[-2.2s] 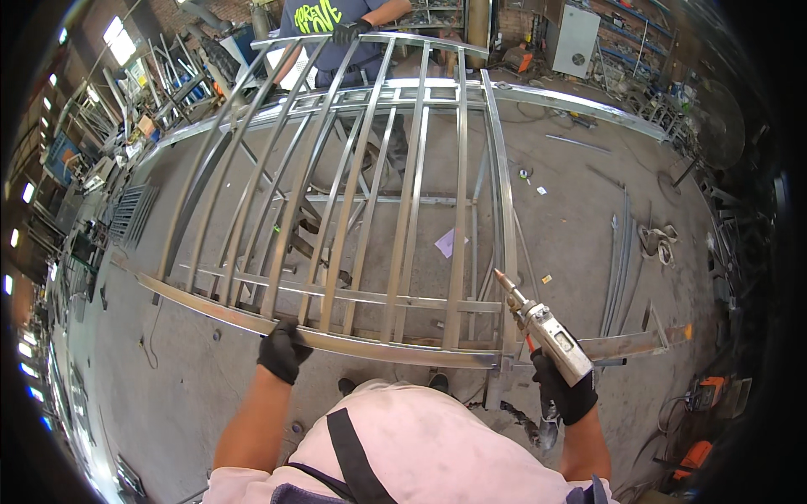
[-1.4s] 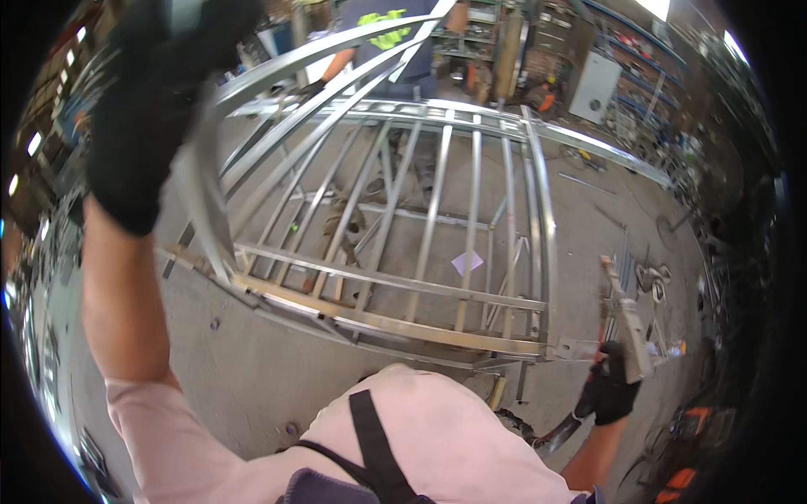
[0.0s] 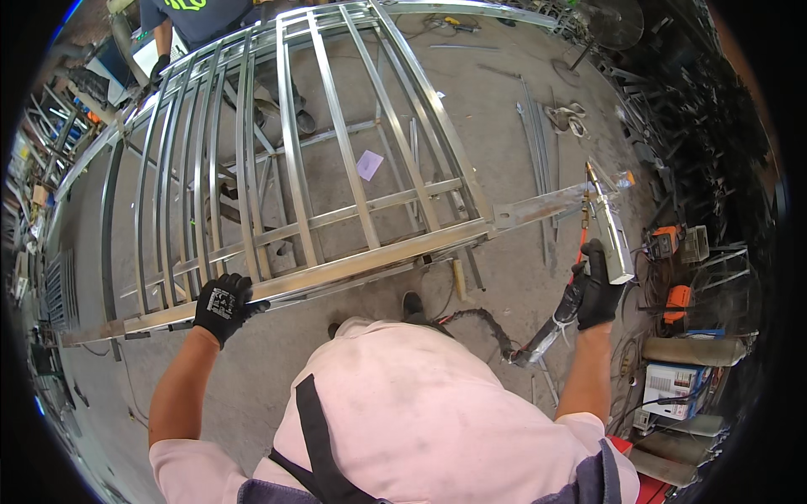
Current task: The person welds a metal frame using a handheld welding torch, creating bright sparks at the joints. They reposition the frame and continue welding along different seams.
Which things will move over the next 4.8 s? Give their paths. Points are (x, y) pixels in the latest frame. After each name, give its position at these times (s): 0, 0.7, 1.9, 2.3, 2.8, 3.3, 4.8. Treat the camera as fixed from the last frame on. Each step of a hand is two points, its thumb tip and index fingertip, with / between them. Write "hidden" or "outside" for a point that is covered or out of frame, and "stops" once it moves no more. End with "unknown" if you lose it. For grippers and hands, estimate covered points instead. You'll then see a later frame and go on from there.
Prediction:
silver handheld welding torch: (609, 237) (603, 255) (409, 241) (176, 234) (143, 249) (149, 259) (157, 265)
barred metal frame panel: (248, 157) (254, 166) (226, 201) (226, 201) (186, 166) (195, 174) (193, 170)
left hand: (266, 307)/(245, 294) (277, 305)/(255, 295) (176, 352)/(157, 345) (146, 334)/(147, 335) (148, 325)/(159, 327) (151, 329)/(160, 331) (152, 333)/(159, 330)
right hand: (593, 247)/(592, 244) (583, 269)/(583, 263) (405, 279)/(403, 263) (188, 279)/(197, 266) (144, 270)/(153, 267) (145, 274)/(158, 274) (150, 281)/(165, 280)

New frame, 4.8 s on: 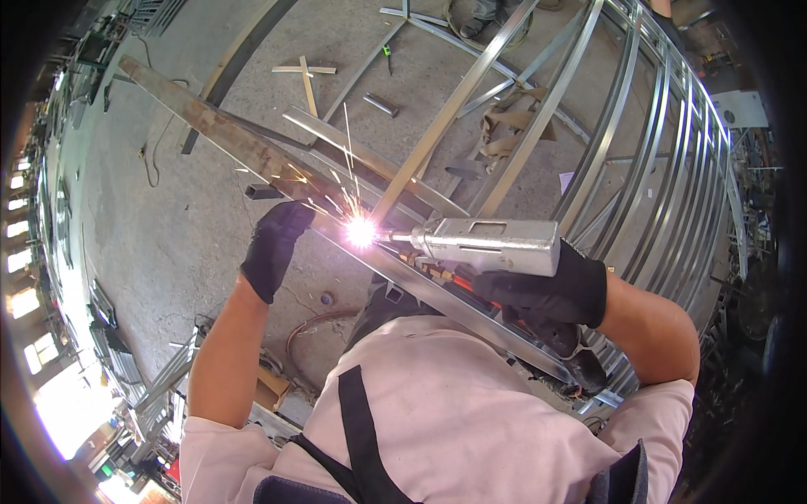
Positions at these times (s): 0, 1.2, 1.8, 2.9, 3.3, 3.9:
silver handheld welding torch: (489, 246) (529, 266) (552, 295) (554, 301) (555, 303) (560, 304)
barred metal frame panel: (599, 157) (598, 163) (593, 176) (600, 178) (597, 182) (601, 172)
left hand: (305, 212)/(311, 204) (307, 206)/(312, 205) (299, 202)/(306, 203) (299, 201)/(306, 205) stops
right hand: (480, 286)/(463, 253) (521, 310)/(503, 275) (548, 332)/(533, 302) (550, 338)/(531, 304) (552, 339)/(531, 305) (561, 340)/(551, 314)

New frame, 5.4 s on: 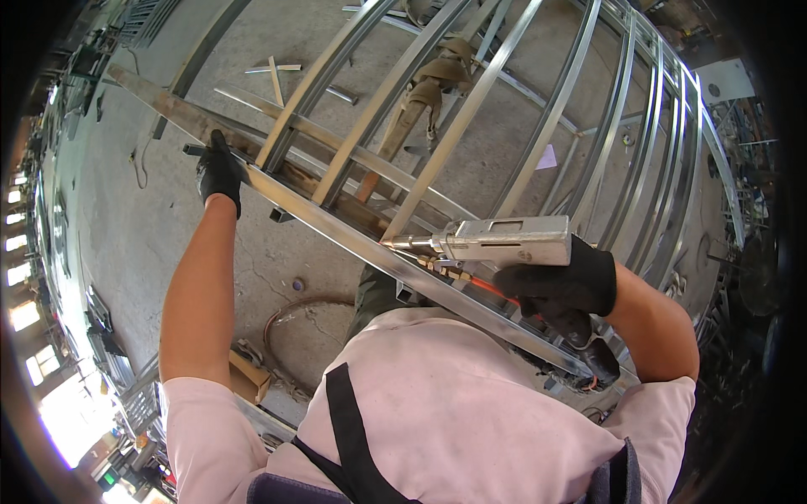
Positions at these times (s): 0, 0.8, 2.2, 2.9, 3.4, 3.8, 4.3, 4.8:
silver handheld welding torch: (504, 241) (506, 245) (568, 313) (579, 287) (567, 281) (567, 282) (570, 285) (572, 288)
barred metal frame panel: (485, 107) (489, 106) (532, 136) (513, 136) (498, 141) stops
left hand: (219, 130)/(223, 148) (212, 132)/(219, 151) (215, 129)/(223, 143) (236, 158)/(247, 165) (245, 169)/(238, 169) (246, 174)/(240, 171) stops
right hand: (500, 281)/(485, 262) (498, 284)/(484, 266) (550, 354)/(547, 333) (576, 326)/(561, 301) (566, 319)/(544, 297) (565, 322)/(541, 292) (565, 324)/(545, 296) (570, 325)/(548, 299)

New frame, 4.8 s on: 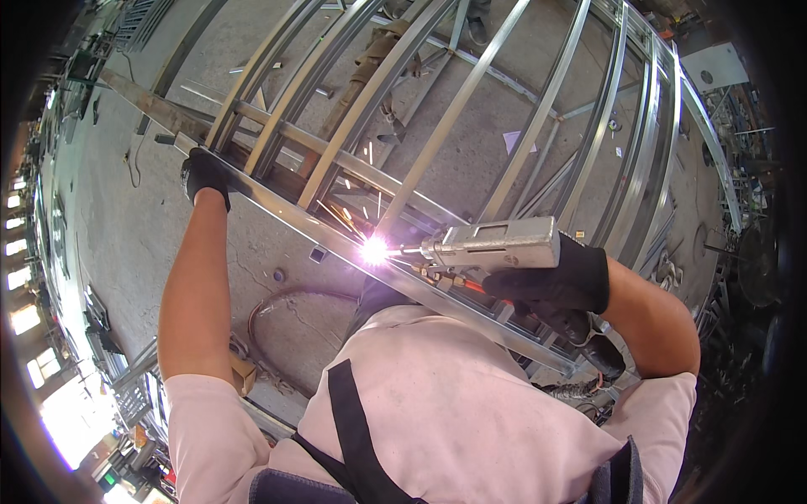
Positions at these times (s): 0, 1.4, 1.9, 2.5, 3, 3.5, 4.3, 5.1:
silver handheld welding torch: (496, 246) (550, 305) (551, 307) (550, 306) (552, 309) (554, 312) (584, 355) (592, 329)
barred metal frame panel: (449, 120) (412, 128) (410, 128) (408, 129) (409, 126) (405, 125) (415, 98) (406, 133)
left hand: (208, 162)/(202, 158) (201, 157)/(196, 156) (197, 155)/(196, 156) (203, 159)/(195, 157) (197, 157)/(197, 159) (193, 152)/(193, 157) (200, 138)/(204, 142) (287, 174)/(269, 157)
right hand: (487, 287)/(473, 262) (542, 342)/(525, 306) (543, 342)/(525, 308) (544, 340)/(526, 310) (546, 345)/(527, 311) (546, 347)/(527, 315) (566, 389)/(564, 352) (584, 360)/(570, 334)

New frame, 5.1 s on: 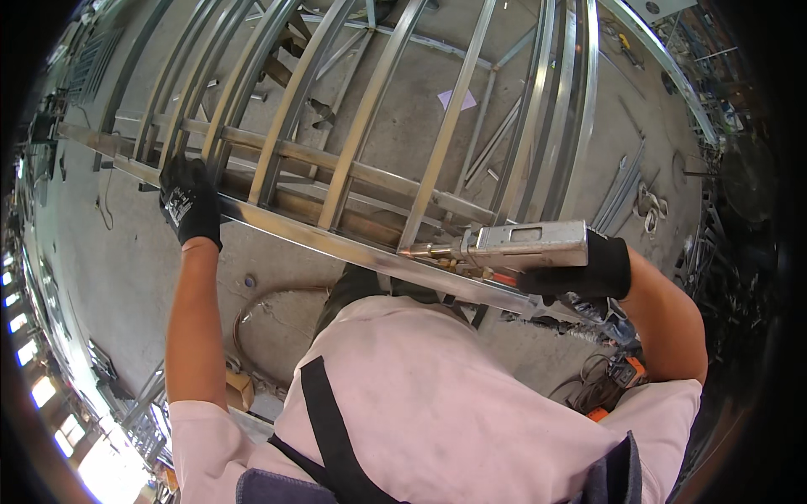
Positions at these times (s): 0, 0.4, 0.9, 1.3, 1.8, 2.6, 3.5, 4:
silver handheld welding torch: (525, 246) (522, 240) (522, 241) (524, 243) (530, 247) (538, 254) (576, 278) (573, 276)
barred metal frame panel: (296, 101) (294, 101) (293, 101) (293, 100) (292, 98) (287, 91) (290, 80) (284, 82)
right hand: (522, 285)/(501, 258) (523, 282)/(498, 253) (523, 280)/(500, 258) (527, 283)/(502, 261) (526, 289)/(494, 254) (539, 292)/(516, 263) (579, 311)/(559, 284) (577, 310)/(555, 280)

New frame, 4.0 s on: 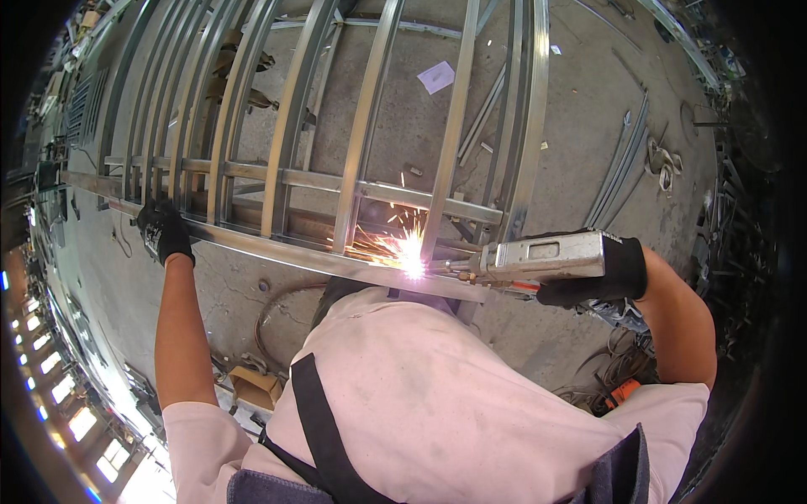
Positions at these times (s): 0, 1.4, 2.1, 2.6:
silver handheld welding torch: (540, 257) (551, 267) (667, 183) (576, 164)
barred metal frame panel: (240, 101) (237, 94) (284, 71) (268, 40)
right hand: (545, 298)/(520, 263) (552, 307)/(531, 273) (657, 214)/(647, 203) (567, 171)/(568, 176)

